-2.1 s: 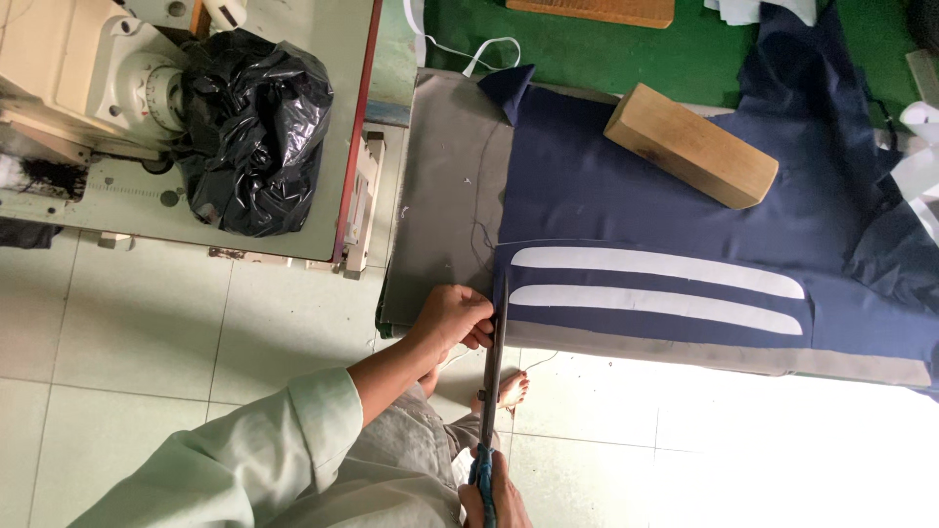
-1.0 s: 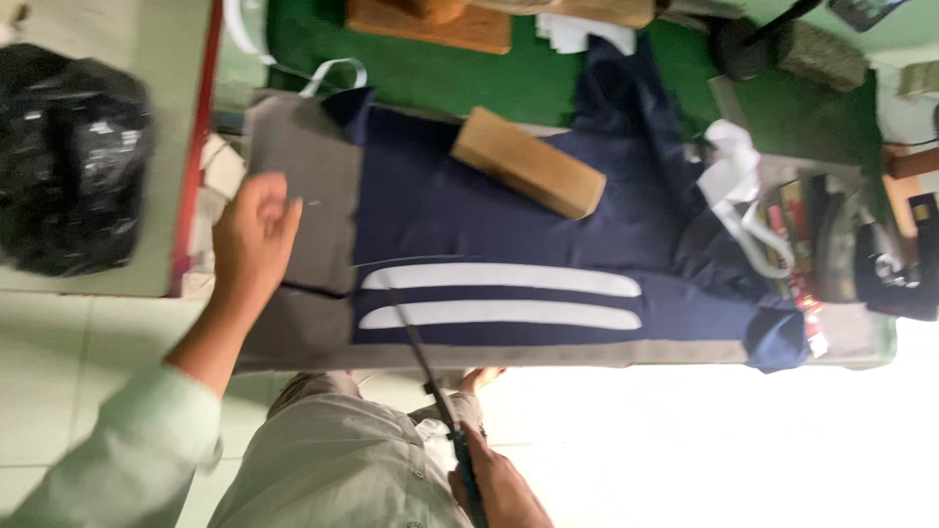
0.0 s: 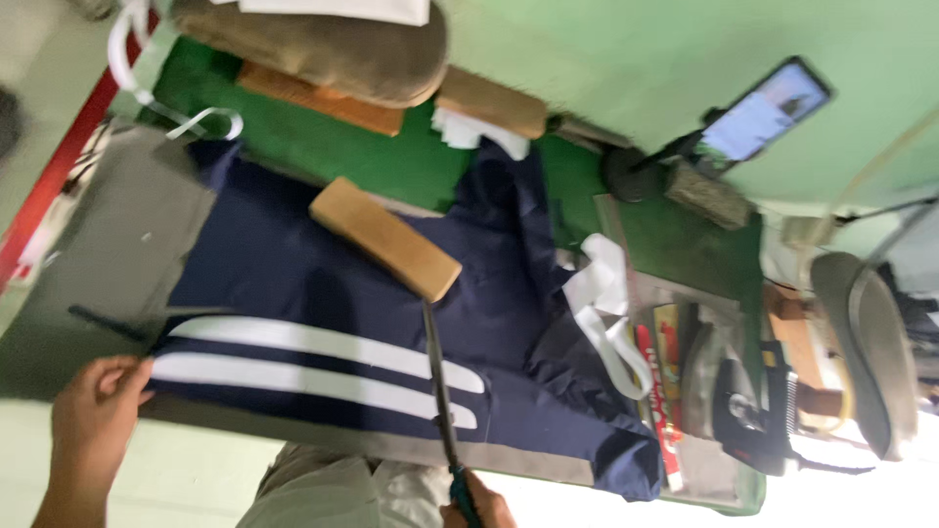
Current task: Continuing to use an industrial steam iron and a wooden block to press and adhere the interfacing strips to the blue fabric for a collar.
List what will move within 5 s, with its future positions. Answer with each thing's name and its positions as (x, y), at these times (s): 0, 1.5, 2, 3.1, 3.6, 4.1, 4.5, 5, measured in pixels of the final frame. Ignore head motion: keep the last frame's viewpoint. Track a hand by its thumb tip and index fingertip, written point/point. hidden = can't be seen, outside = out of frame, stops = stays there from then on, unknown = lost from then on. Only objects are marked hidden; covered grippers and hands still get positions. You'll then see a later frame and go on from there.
large tailor's scissors with teal handles: (445, 422) (522, 433) (519, 431) (513, 419) (499, 412) (475, 412) (463, 401) (435, 392)
navy collar strip with white interfacing: (311, 381) (279, 411) (279, 420) (283, 404) (288, 385) (285, 390) (296, 395) (290, 399)
navy collar strip with white interfacing: (326, 342) (287, 365) (291, 376) (294, 364) stops
left hand: (141, 364)/(142, 371) (424, 437)/(420, 462) (423, 441)/(416, 475) (427, 437)/(428, 463) (437, 451)/(405, 409) (374, 415)/(366, 448) (383, 424)/(380, 450) (377, 422)/(367, 459)
right hand: (445, 506)/(448, 478) (559, 463)/(578, 453) (561, 456)/(574, 457) (554, 442)/(561, 453) (562, 451)/(549, 441) (543, 450)/(531, 450) (516, 421)/(524, 436) (499, 412)/(493, 426)

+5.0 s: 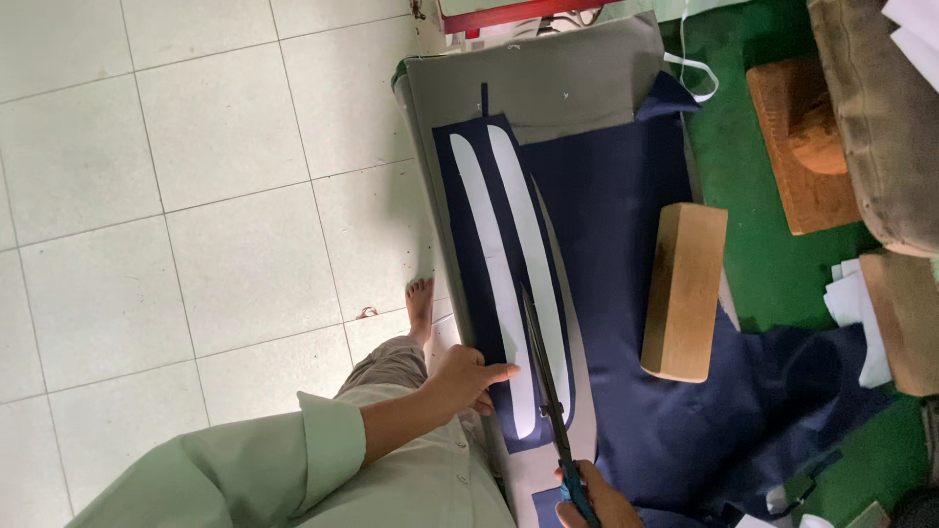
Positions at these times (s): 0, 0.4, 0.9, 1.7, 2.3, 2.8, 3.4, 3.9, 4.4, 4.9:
large tailor's scissors with teal handles: (552, 403) (550, 377) (543, 344) (532, 291) (530, 264) (530, 244) (546, 280) (631, 467) (638, 477) (638, 477)
left hand: (520, 370)/(485, 379) (519, 373)/(489, 385) (520, 373)/(489, 385) (521, 372)/(484, 380) (523, 372)/(485, 381) (522, 374)/(482, 381) (520, 371)/(484, 383) (514, 408)/(483, 421) (493, 151)/(500, 147) (498, 120)/(489, 117)
right hand: (574, 485)/(555, 483) (568, 474)/(558, 448) (548, 425)/(539, 420) (544, 372)/(535, 353) (547, 341)/(537, 328) (556, 316)/(544, 302) (546, 349)/(550, 316) (587, 513)/(621, 513) (583, 486)/(599, 475) (562, 434)/(568, 438)

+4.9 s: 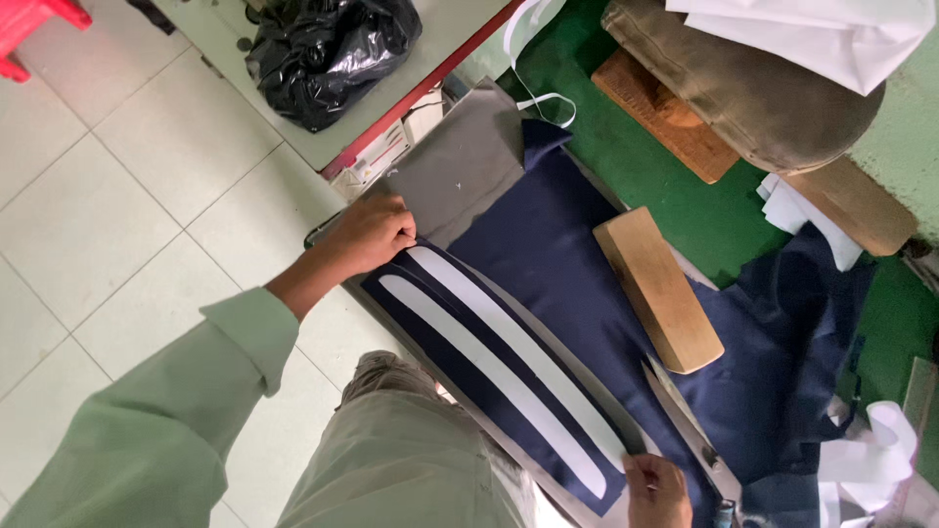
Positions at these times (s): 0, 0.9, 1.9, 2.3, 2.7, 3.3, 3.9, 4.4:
navy collar strip with white interfacing: (496, 374) (496, 374) (496, 374) (496, 374) (498, 382) (663, 393) (462, 327) (446, 315)
navy collar strip with white interfacing: (524, 348) (522, 322) (495, 300) (521, 239) stops
left hand: (410, 239)/(401, 241) (430, 213)/(428, 195) (400, 194)/(406, 179) (409, 152)/(400, 123) (506, 360)/(523, 356) (699, 459)/(692, 424) (439, 274)/(424, 289) (565, 449)/(554, 461)
right hand: (627, 461)/(634, 461) (620, 449)/(622, 447) (592, 421)/(594, 422) (635, 345)/(647, 342) (570, 455)/(584, 445) outside/(767, 464) (569, 458)/(576, 454) outside/(751, 501)

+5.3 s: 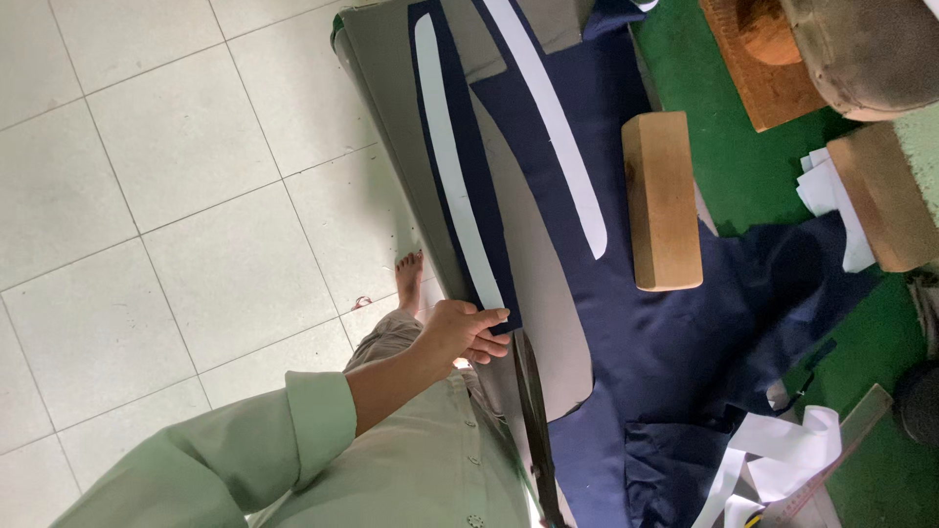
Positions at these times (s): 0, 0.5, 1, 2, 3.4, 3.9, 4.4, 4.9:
large tailor's scissors with teal handles: (574, 403) (540, 407) (554, 396) (542, 351) hidden (515, 322) (503, 299) (494, 271)
navy collar strip with white interfacing: (453, 173) (454, 171) (448, 166) (447, 171) (452, 223) (459, 235) (449, 227) (446, 223)
left hand: (510, 312)/(486, 321) (512, 315)/(491, 326) (509, 316)/(485, 320) (478, 255)/(472, 271) (452, 246)/(459, 242) (439, 244)/(454, 245) (449, 213)/(446, 231) (450, 211)/(447, 230)

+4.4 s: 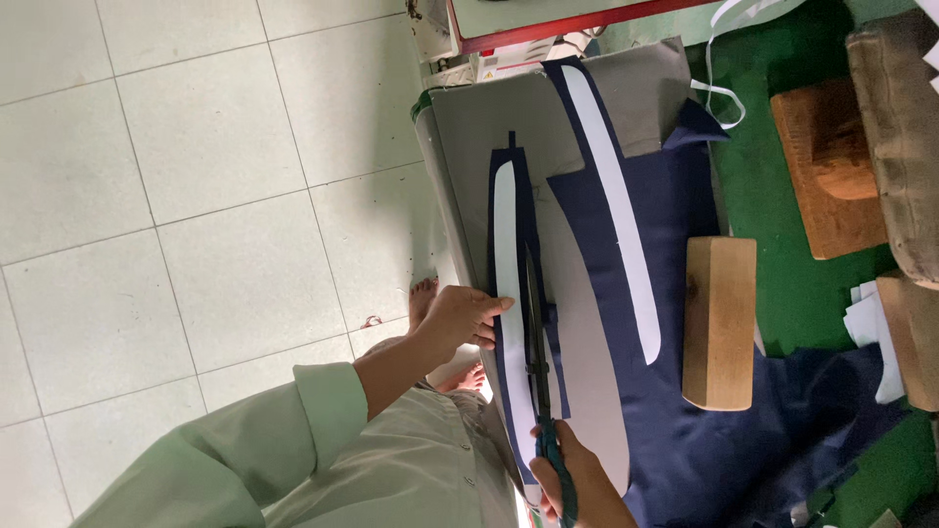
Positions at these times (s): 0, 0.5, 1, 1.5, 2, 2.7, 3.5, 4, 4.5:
large tailor's scissors with teal handles: (538, 374) (534, 346) (534, 319) (539, 306) (558, 304) (601, 429) (570, 413) stops
navy collar strip with white interfacing: (511, 320) (510, 321) (511, 320) (513, 322) (510, 323) (583, 214) (579, 274) (608, 196) (625, 222)
navy collar strip with white interfacing: (619, 213) (619, 213) (619, 213) (619, 213) (619, 213) (619, 213) (619, 213) (615, 221) (610, 231)
left hand: (511, 304)/(501, 314) (513, 303)/(504, 315) (513, 303)/(502, 319) (517, 305)/(497, 321) (512, 305)/(496, 316) (573, 250)/(592, 233) (556, 161)/(568, 157) (610, 103)/(627, 92) (645, 154)/(656, 179)
right hand: (534, 460)/(529, 439) (529, 428)/(521, 407) (524, 390)/(518, 375) (528, 368)/(520, 354) (556, 352)/(557, 337) (605, 519)/(650, 470) (626, 414)/(626, 444) (630, 317)/(663, 311) (661, 327)/(665, 358)

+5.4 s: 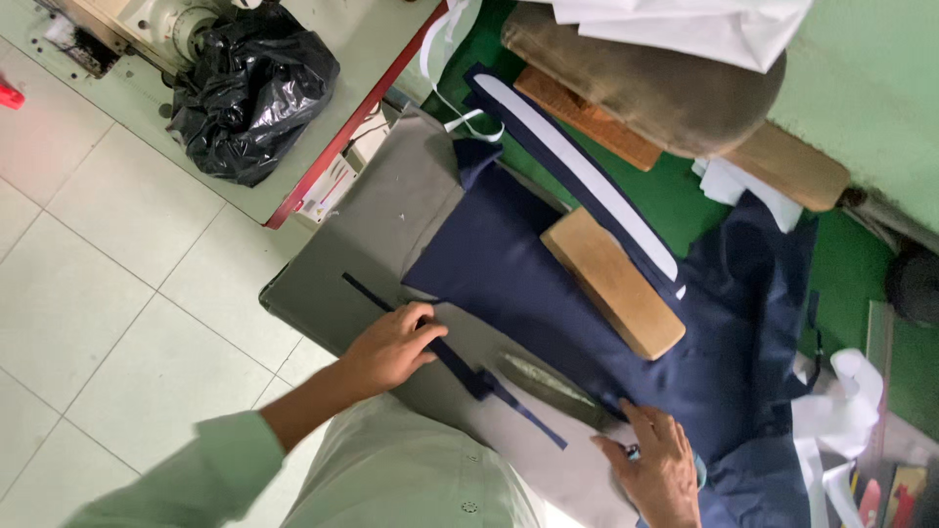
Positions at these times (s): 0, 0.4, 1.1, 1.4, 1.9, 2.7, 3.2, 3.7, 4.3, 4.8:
large tailor's scissors with teal handles: (594, 415) (587, 410) (772, 423) (792, 400) (842, 418) (866, 443) stops
light wooden pressing block: (613, 283) (613, 283) (613, 283) (616, 278) (611, 196) (614, 184) stops
large navy fabric piece: (668, 378) (668, 378) (668, 378) (668, 378) (668, 378) (660, 402) (576, 446) (633, 395) (549, 467) (450, 463)
short navy fabric scrap: (367, 292) (373, 297) (377, 305) (377, 305) (377, 305) (377, 305) (377, 305) (388, 313) (379, 303) hidden
long thin navy fabric trimming: (481, 381) (411, 294) (376, 266) (376, 266) (376, 266) (376, 266) (376, 266) (322, 241) hidden hidden
left hand: (433, 356)/(440, 334) (337, 266)/(352, 256) (597, 345)/(638, 337) (606, 307)/(667, 279) (613, 229)/(656, 184) (615, 415)/(617, 406) (588, 419)/(585, 417) (405, 273)/(390, 227) (378, 307)/(381, 296) (375, 330)/(397, 304)
right hand: (596, 440)/(620, 403) (597, 440)/(620, 416) (780, 451)/(792, 453) (800, 423)/(808, 424) (846, 439)/(867, 443) (674, 497)/(666, 495) (546, 462)/(557, 428) (584, 394)/(652, 401) (578, 514)/(586, 490) (475, 499)/(500, 503)

